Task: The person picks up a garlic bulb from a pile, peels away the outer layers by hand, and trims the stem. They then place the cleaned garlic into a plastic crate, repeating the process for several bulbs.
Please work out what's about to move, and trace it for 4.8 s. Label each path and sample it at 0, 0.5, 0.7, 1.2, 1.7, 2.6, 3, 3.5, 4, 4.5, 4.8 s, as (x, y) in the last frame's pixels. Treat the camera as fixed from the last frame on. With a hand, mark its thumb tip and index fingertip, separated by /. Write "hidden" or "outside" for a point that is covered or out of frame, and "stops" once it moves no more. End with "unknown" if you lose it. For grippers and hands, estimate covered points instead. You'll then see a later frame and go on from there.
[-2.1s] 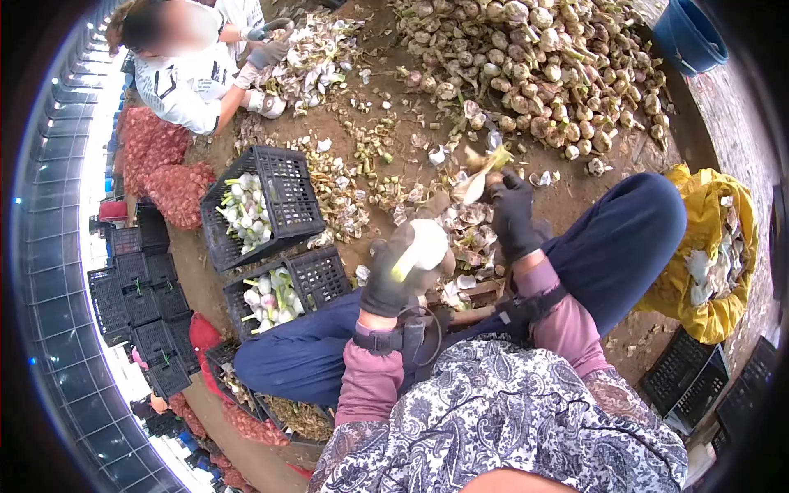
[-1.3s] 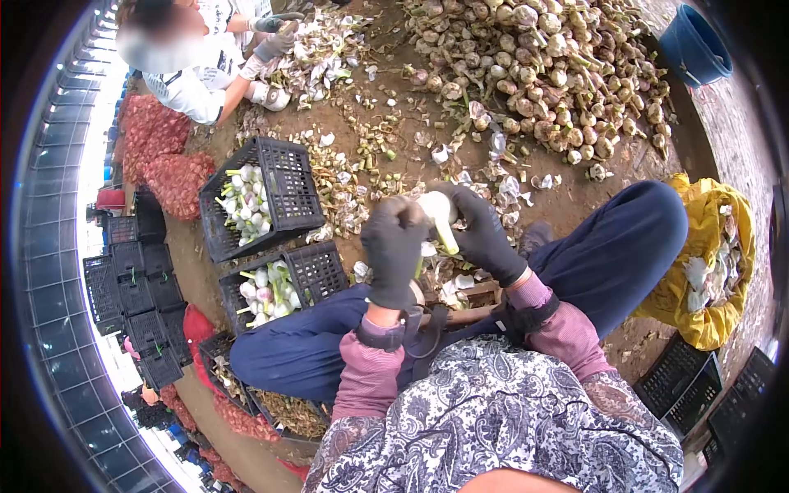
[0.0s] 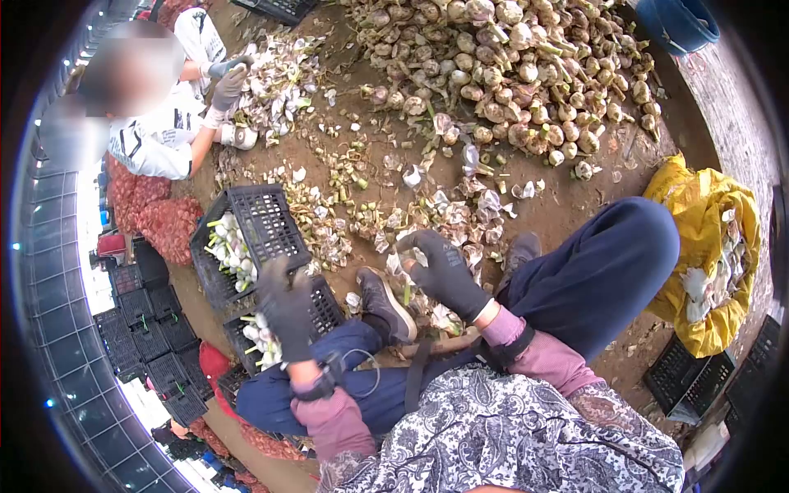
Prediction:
garlic bulb: hidden (446, 121) (443, 138) (462, 184) (391, 235) (392, 273) (403, 269) (390, 269) (390, 283) (403, 260) (406, 259)
small wooden-handled knife: (409, 263) (462, 208) (458, 206) (478, 210) (447, 226) (419, 263) (427, 258) hidden hidden hidden hidden
left hand: (302, 278)/(286, 262) (461, 143)/(462, 130) (455, 157)/(456, 143) (460, 193)/(452, 189) (386, 241)/(387, 226) (408, 283)/(381, 263) (416, 280)/(390, 260) (373, 267)/(394, 254) (355, 271)/(398, 243) (395, 269)/(386, 252) (392, 260)/(390, 262)
right hand: (410, 262)/(408, 247) (461, 210)/(460, 181) (459, 210)/(454, 182) (477, 212)/(482, 187) (448, 222)/(433, 219) (408, 264)/(406, 269) (417, 259)/(416, 270) (414, 275)/(414, 269) (430, 261)/(424, 235) (407, 281)/(400, 246) (412, 274)/(405, 242)

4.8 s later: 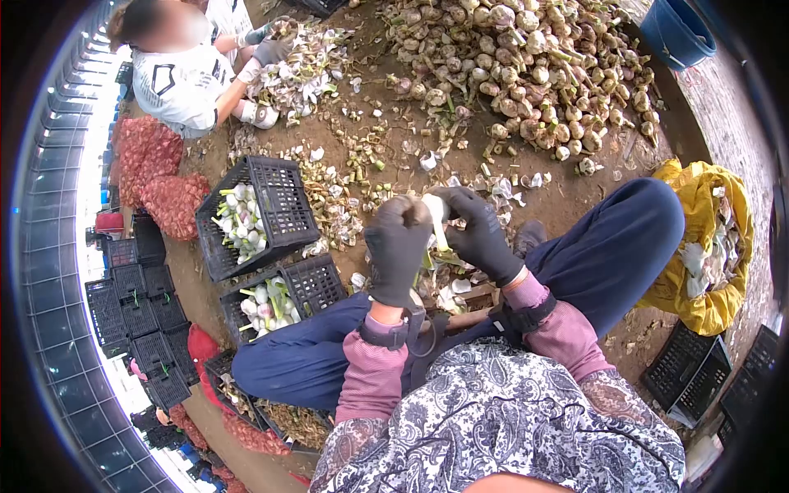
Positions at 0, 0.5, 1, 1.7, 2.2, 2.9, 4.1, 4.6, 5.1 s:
garlic bulb: (433, 208) (457, 182) (424, 203) hidden hidden hidden hidden hidden hidden
garlic bulb: hidden hidden hidden hidden (461, 111) (428, 172) (421, 217) (413, 216) (434, 209)
small wooden-handled knife: hidden (463, 201) (469, 198) (450, 200) (473, 169) (476, 184) hidden (449, 232) (453, 226)
left hand: (420, 208)/(417, 210) (439, 217)/(437, 207) (403, 208)/(416, 194) (349, 153)/(354, 144) (471, 123)/(466, 112) (434, 181)/(421, 157) (398, 211)/(418, 197) (395, 211)/(411, 189) (428, 213)/(424, 204)
right hand: (437, 224)/(434, 192) (455, 198)/(449, 173) (465, 193)/(456, 183) (452, 200)/(441, 191) (470, 166)/(463, 156) (473, 179)/(463, 175) (440, 231)/(438, 211) (442, 232)/(440, 195) (445, 226)/(432, 193)

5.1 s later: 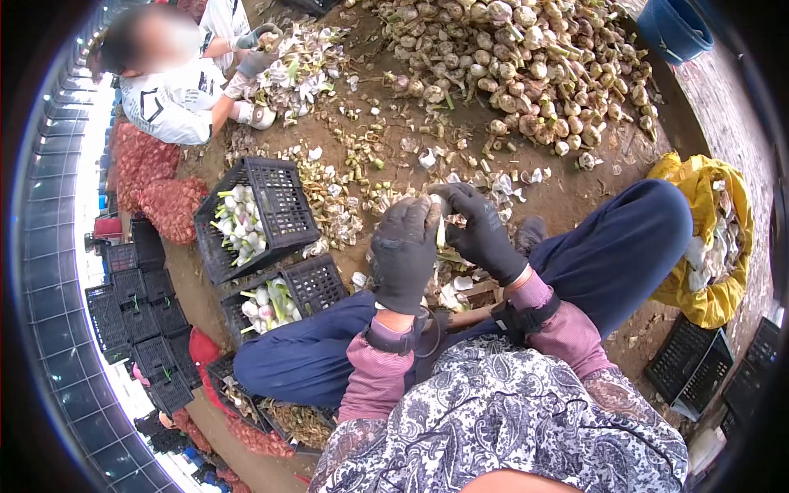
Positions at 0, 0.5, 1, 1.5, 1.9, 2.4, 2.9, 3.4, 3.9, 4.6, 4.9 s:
garlic bulb: (436, 207) (443, 205) (452, 187) (397, 188) hidden hidden hidden hidden hidden hidden hidden
garlic bulb: (434, 94) (434, 94) (434, 94) (434, 94) (434, 94) (439, 104) (443, 174) (437, 201) (433, 206) (420, 219) (431, 230)
small wooden-handled knife: (455, 224) (459, 218) (462, 211) (458, 201) (453, 184) (458, 169) (481, 170) (464, 200) (459, 213) (473, 197) (479, 191)
left hand: (430, 211)/(427, 203) (429, 207)/(426, 202) (442, 223)/(435, 199) (374, 194)/(384, 184) (392, 123)/(390, 115) (441, 110)/(437, 94) (453, 194)/(440, 155) (453, 218)/(429, 173) (409, 192)/(429, 182) (400, 202)/(420, 190) (406, 205)/(433, 196)
right hand: (448, 224)/(434, 190) (452, 220)/(440, 191) (456, 205)/(449, 172) (452, 197)/(447, 187) (453, 185)/(443, 174) (458, 166)/(451, 159) (479, 165)/(466, 167) (457, 199)/(453, 198) (451, 210)/(447, 194) (434, 229)/(417, 208) (460, 204)/(450, 192)

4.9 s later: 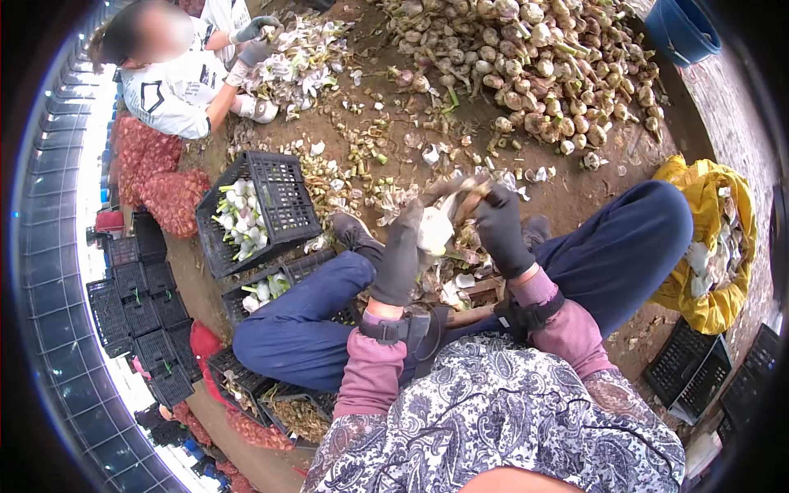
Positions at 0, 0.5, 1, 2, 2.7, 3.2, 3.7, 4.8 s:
garlic bulb: (434, 229) (434, 207) (450, 187) (318, 222) hidden hidden hidden hidden
garlic bulb: (503, 124) (503, 124) (503, 124) (503, 124) (505, 123) (471, 173) (457, 191) (444, 228)
small wooden-handled knife: (483, 191) (474, 201) (465, 212) (450, 211) (509, 163) (495, 178) (484, 188) hidden
left hand: (409, 204)/(436, 195) (428, 211)/(424, 189) (414, 206)/(417, 211) (312, 226)/(313, 218) (513, 133)/(509, 112) (478, 180)/(470, 159) (470, 208)/(454, 174) (425, 201)/(459, 187)
right hand: (464, 204)/(455, 191) (439, 232)/(433, 191) (453, 209)/(448, 173) (446, 209)/(445, 203) (508, 158)/(504, 148) (492, 175)/(488, 162) (482, 185)/(472, 181) (479, 205)/(477, 183)

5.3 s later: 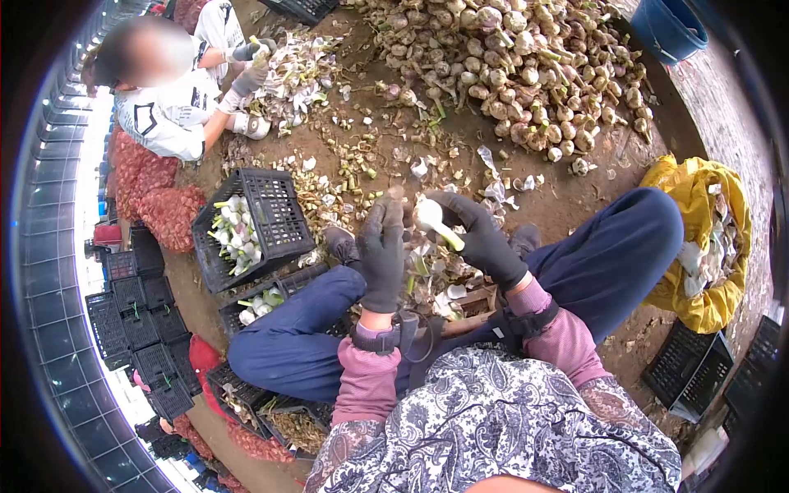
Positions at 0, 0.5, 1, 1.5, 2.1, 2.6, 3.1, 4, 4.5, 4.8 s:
garlic bulb: (429, 214) (435, 209) (450, 189) (404, 217) hidden hidden hidden hidden hidden hidden
garlic bulb: (407, 96) (407, 96) (407, 96) (407, 96) (407, 96) (409, 95) (435, 166) (423, 212) stops
small wooden-handled knife: hidden hidden (464, 211) (455, 212) (442, 209) (452, 189) (466, 171) (457, 212) stops
left hand: (401, 212)/(401, 200) (418, 209)/(418, 206) (414, 212)/(423, 214) (400, 212)/(409, 195) (303, 169)/(306, 156) (419, 100)/(407, 87) (426, 163)/(426, 154) (439, 235)/(406, 195) (441, 235)/(410, 195) (423, 220)/(414, 194)
right hand: (429, 240)/(428, 198) (437, 232)/(436, 191) (456, 208)/(446, 183) (443, 219)/(436, 193) (439, 207)/(437, 198) (448, 186)/(446, 178) (459, 169)/(455, 176) (455, 205)/(442, 212) (453, 205)/(443, 211) (449, 213)/(446, 214)

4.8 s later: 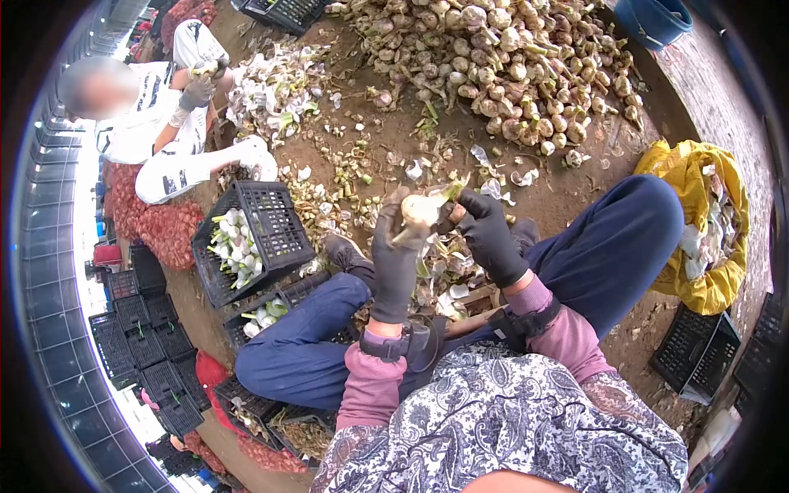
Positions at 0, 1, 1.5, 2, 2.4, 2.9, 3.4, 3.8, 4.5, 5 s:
garlic bulb: (419, 211) (420, 222) (436, 209) (453, 184) (416, 212) (402, 212) hidden hidden hidden hidden
garlic bulb: hidden hidden hidden hidden hidden hidden hidden (424, 94) (451, 167) (441, 198)
small wooden-handled knife: (455, 213) hidden hidden (468, 210) (442, 227) (442, 222) (441, 213) (448, 188) (481, 172) (467, 201)
left hand: (421, 222)/(410, 196) (393, 217)/(412, 201) (425, 221)/(416, 215) (423, 240)/(424, 229) (400, 214)/(398, 194) (368, 217)/(386, 205) (379, 153)/(374, 141) (435, 96)/(417, 90) (456, 177)/(448, 153) (456, 216)/(432, 180)
right hand: (446, 213)/(443, 214) (429, 256)/(420, 202) (444, 227)/(433, 188) (461, 205)/(438, 183) (435, 221)/(427, 192) (435, 221)/(433, 212) (437, 210)/(431, 203) (444, 184)/(439, 178) (479, 166)/(467, 164) (463, 195)/(448, 189)

